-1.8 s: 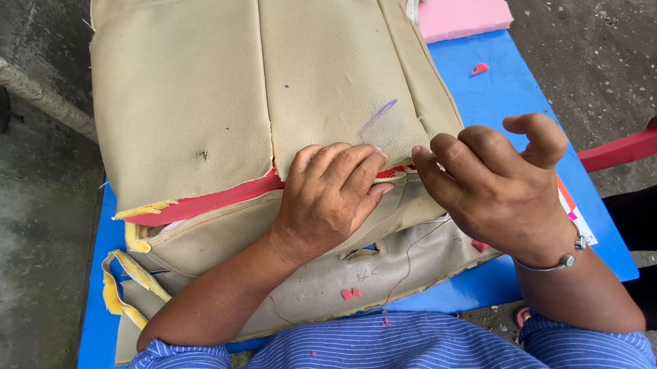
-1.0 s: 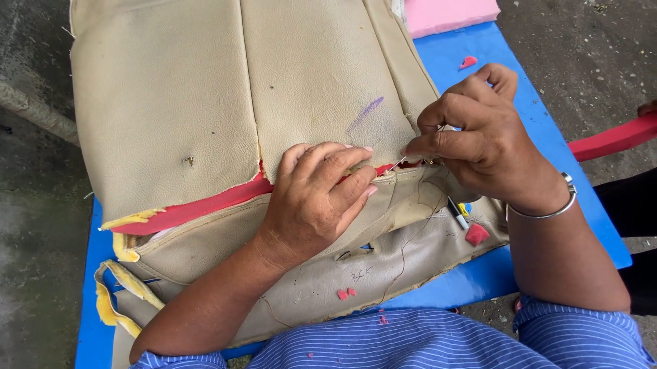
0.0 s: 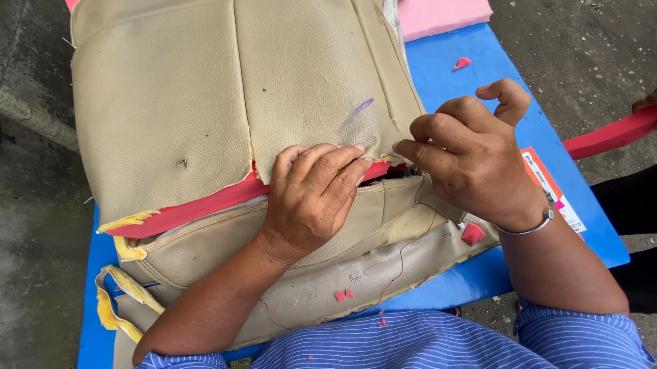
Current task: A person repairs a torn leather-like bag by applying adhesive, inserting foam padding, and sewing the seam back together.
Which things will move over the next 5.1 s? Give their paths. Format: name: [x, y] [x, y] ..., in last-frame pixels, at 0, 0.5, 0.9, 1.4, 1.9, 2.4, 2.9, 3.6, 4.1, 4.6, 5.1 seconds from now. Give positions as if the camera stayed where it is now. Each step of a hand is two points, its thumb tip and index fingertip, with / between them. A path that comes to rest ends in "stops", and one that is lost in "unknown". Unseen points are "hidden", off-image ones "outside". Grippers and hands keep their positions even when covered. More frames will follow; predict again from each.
beige leather cover: [255, 138] [255, 147] [255, 149] [256, 147] [254, 150] [261, 148] [262, 152] [263, 154] [255, 144] [251, 144] [247, 141]
left hand: [354, 169]/[368, 160] [366, 158]/[363, 160] [364, 150]/[364, 153] [362, 151]/[366, 154] [365, 154]/[365, 157] [361, 224]/[371, 189] [378, 226]/[373, 196] [366, 193]/[376, 184] [360, 186]/[364, 184] [348, 177]/[360, 174] [349, 169]/[356, 169]
right hand: [421, 122]/[399, 148] [438, 118]/[408, 145] [404, 116]/[400, 144] [401, 128]/[383, 155] [391, 142]/[385, 157] [395, 142]/[393, 152] [391, 150]/[395, 154] [399, 143]/[400, 148] [395, 143]/[397, 149] [398, 132]/[397, 147] [384, 148]/[385, 156]

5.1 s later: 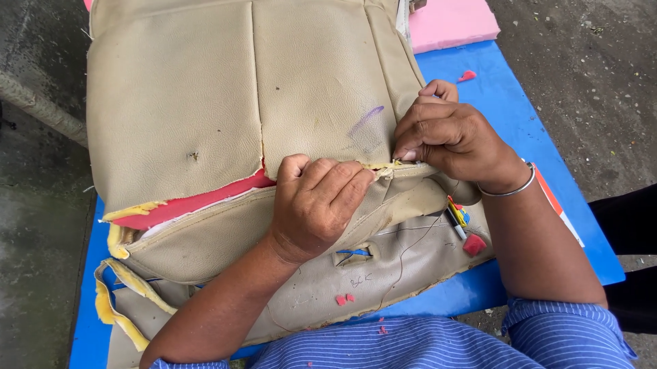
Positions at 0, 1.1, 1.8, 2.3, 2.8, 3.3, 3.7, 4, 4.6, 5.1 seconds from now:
sewing needle with thread: [392, 163] [405, 157] [385, 171] [393, 169] [365, 180] [376, 180] [368, 187] [368, 186] [382, 178] [363, 203]
right hand: [398, 155]/[397, 163] [417, 156]/[412, 153] [392, 161]/[393, 167] [414, 158]/[401, 143] [375, 184]/[368, 175] [407, 155]/[401, 161] [403, 171]/[372, 185] [390, 203]/[362, 200] [411, 160]/[404, 159] [390, 171]/[380, 174]

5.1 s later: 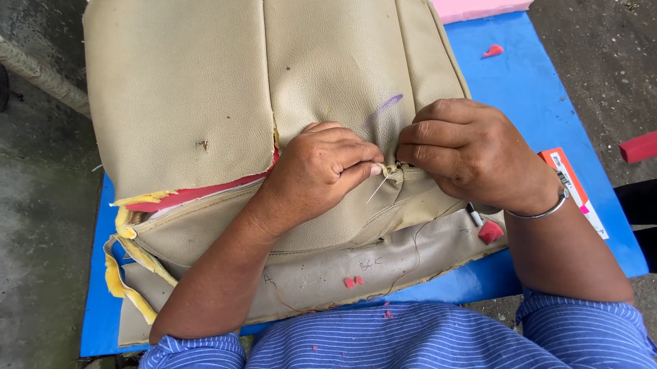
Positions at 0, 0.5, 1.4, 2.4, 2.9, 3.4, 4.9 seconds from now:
sewing needle with thread: [380, 186] [380, 161] hidden [393, 142] [373, 52] outside [394, 167]
right hand: [411, 151]/[400, 154] [383, 171]/[388, 174] [472, 152]/[447, 159] [406, 142]/[410, 141] unknown

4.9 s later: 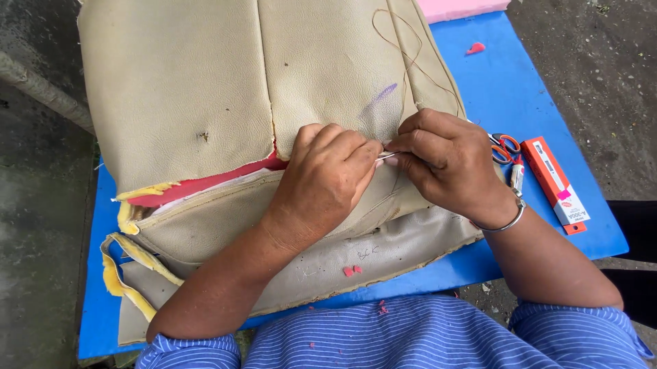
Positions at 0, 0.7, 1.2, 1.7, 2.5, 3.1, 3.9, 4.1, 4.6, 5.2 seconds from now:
sewing needle with thread: [387, 155] [390, 141] [391, 148] [388, 147] [379, 145] [378, 144] [378, 147] [377, 148] [371, 151] [353, 164]
left hand: [378, 159]/[378, 153] [354, 156]/[340, 153] [350, 151]/[351, 153] [342, 147]/[354, 156] [346, 147]/[342, 156] [354, 177]/[344, 160] [346, 155]/[342, 161] [344, 153]/[340, 161] [346, 148]/[338, 157] [338, 144]/[323, 133]
right hand: [385, 151]/[390, 148] [401, 161]/[392, 134] [432, 136]/[405, 144] [425, 132]/[401, 142] [384, 131]/[384, 143] [385, 143]/[390, 144] [386, 131]/[387, 145] [384, 132]/[385, 146] [374, 146]/[380, 151] [367, 152]/[365, 158]

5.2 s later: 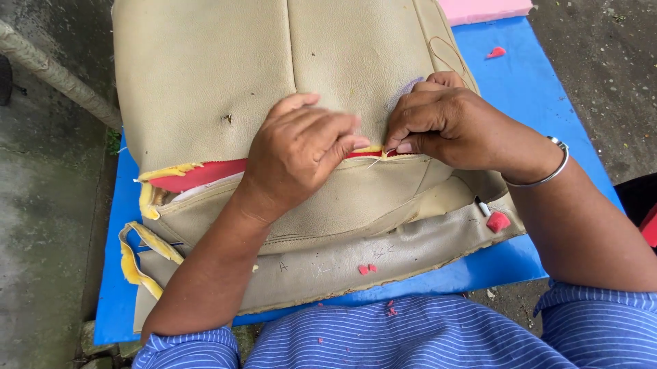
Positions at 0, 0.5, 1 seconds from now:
left hand: [367, 139]/[354, 127] [354, 159]/[378, 131] [311, 123]/[346, 64]

